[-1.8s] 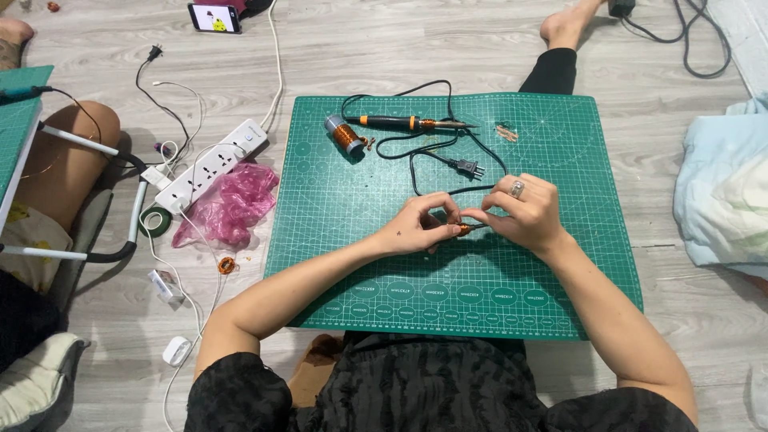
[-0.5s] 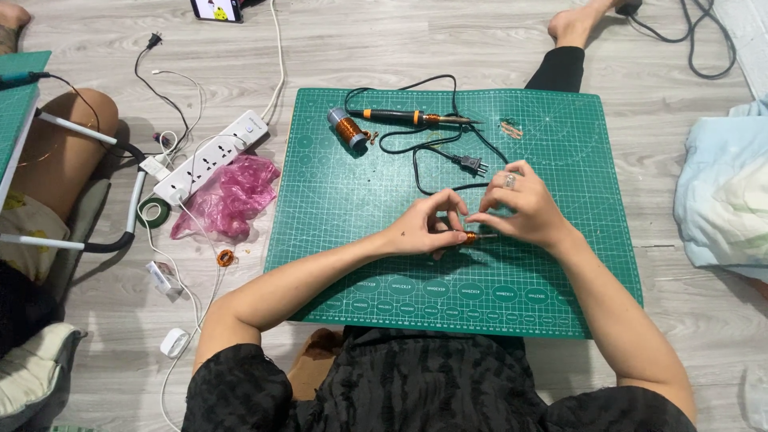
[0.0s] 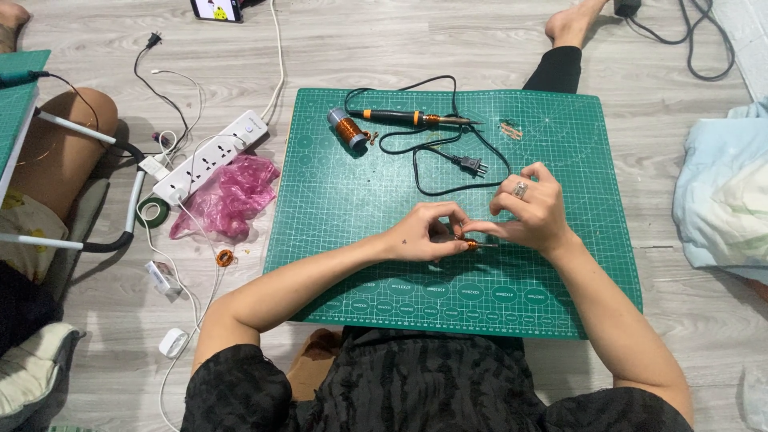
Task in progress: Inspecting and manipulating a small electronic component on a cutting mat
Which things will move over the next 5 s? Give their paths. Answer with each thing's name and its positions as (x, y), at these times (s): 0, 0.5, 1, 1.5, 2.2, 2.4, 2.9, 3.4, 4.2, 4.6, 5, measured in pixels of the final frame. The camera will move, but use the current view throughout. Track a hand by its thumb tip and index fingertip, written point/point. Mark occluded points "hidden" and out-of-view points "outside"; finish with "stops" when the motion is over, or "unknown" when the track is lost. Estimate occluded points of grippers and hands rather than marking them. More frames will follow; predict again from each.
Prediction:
dark screwdriver with copper-colored ends: (456, 241) (450, 222) (438, 200) (450, 222) (454, 233) (446, 219) (445, 209) (446, 210) (449, 221) (438, 201) (432, 194)
left hand: (467, 243)/(470, 228) (463, 220)/(460, 215) (438, 189)/(439, 190) (458, 217)/(455, 215) (469, 236)/(465, 227) (459, 217)/(461, 212) (451, 201)/(455, 196) (452, 200)/(456, 194) (459, 213)/(466, 207) (444, 192)/(451, 181) (432, 181)/(439, 172)
right hand: (461, 222)/(499, 215) (470, 203)/(491, 209) (473, 204)/(465, 207) (472, 210)/(464, 208) (465, 207)/(492, 213) (468, 206)/(492, 214) (483, 193)/(487, 204) (479, 196)/(480, 201) (476, 202)/(503, 215) (466, 222)/(466, 225) (466, 224)/(448, 217)

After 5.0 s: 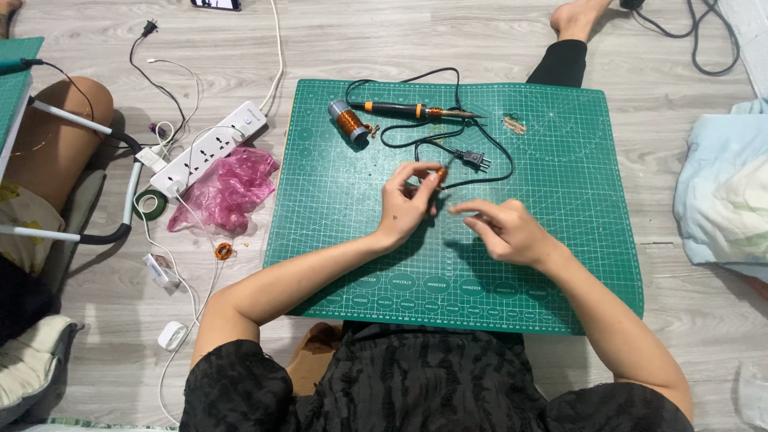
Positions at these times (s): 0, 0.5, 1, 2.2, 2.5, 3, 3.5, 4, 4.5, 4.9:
dark screwdriver with copper-colored ends: (434, 188) (437, 191) (455, 226) (449, 207) (453, 223) (458, 237) (455, 231) (451, 217) (442, 197) (443, 198)
left hand: (434, 175)/(441, 166) (436, 176)/(444, 167) (464, 218)/(473, 210) (456, 198)/(458, 194) (464, 218)/(464, 213) (468, 248)/(472, 214) (470, 243)/(471, 228) (468, 222)/(469, 213) (453, 191)/(452, 182) (448, 188)/(448, 181)
right hand: (469, 219)/(451, 211) (472, 219)/(446, 215) (477, 201)/(467, 191) (478, 203)/(471, 205) (470, 212)/(479, 211) (473, 213)/(479, 211) (476, 215)/(486, 215) (479, 214)/(487, 217) (476, 209)/(462, 200) (464, 209)/(456, 207)

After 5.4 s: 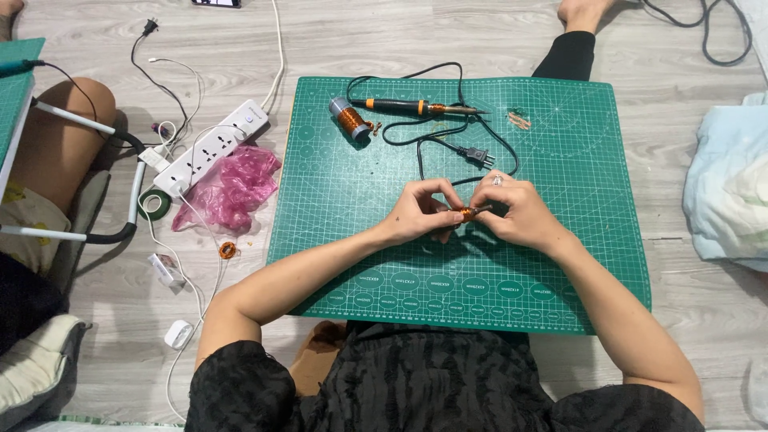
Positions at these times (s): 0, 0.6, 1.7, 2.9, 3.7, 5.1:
dark screwdriver with copper-colored ends: (452, 218) (457, 225) (462, 230) (453, 204) (449, 193) (450, 201)
left hand: (462, 217)/(463, 208) (474, 233)/(472, 220) (476, 237)/(475, 222) (453, 201)/(456, 204) (456, 193)/(469, 177) (458, 196)/(474, 196)
right hand: (472, 212)/(473, 214) (470, 210)/(480, 206) (475, 217)/(492, 217) (480, 220)/(471, 209) (473, 210)/(472, 207) (469, 201)/(475, 204)

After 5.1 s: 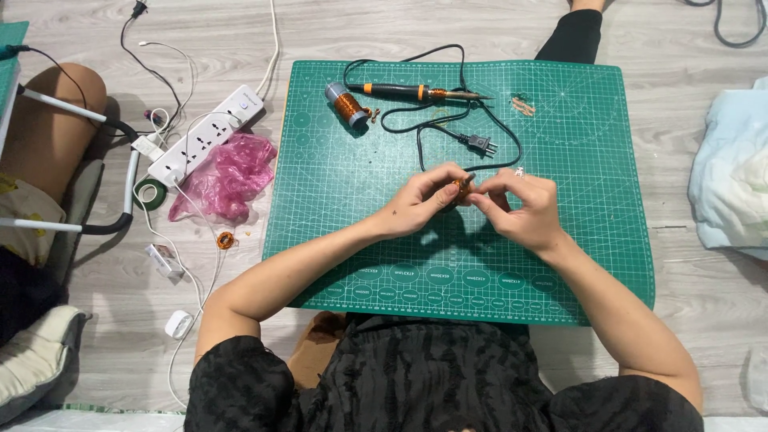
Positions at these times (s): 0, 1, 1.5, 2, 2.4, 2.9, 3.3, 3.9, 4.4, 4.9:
dark screwdriver with copper-colored ends: (450, 192) (446, 196) (416, 178) (411, 171) stops
left hand: (458, 186)/(475, 187) (459, 195)/(462, 208) (409, 138)/(427, 158) (395, 135)/(416, 149) (386, 137)/(405, 148) stops
right hand: (470, 191)/(476, 195) (467, 196)/(481, 205) (455, 207)/(461, 215) (460, 211)/(457, 218) (483, 184)/(479, 185) (504, 164)/(503, 169) (482, 177)/(498, 139) (448, 202)/(442, 195) (447, 215)/(447, 217) (488, 198)/(497, 201)

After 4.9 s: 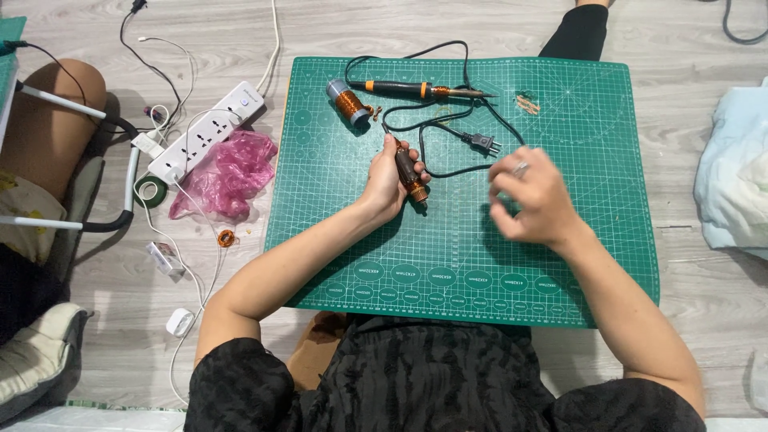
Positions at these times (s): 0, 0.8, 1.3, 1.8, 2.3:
right hand: (491, 198)/(500, 201) (446, 210)/(438, 196) (445, 207)/(442, 200) (448, 224)/(436, 228) (501, 174)/(483, 170)

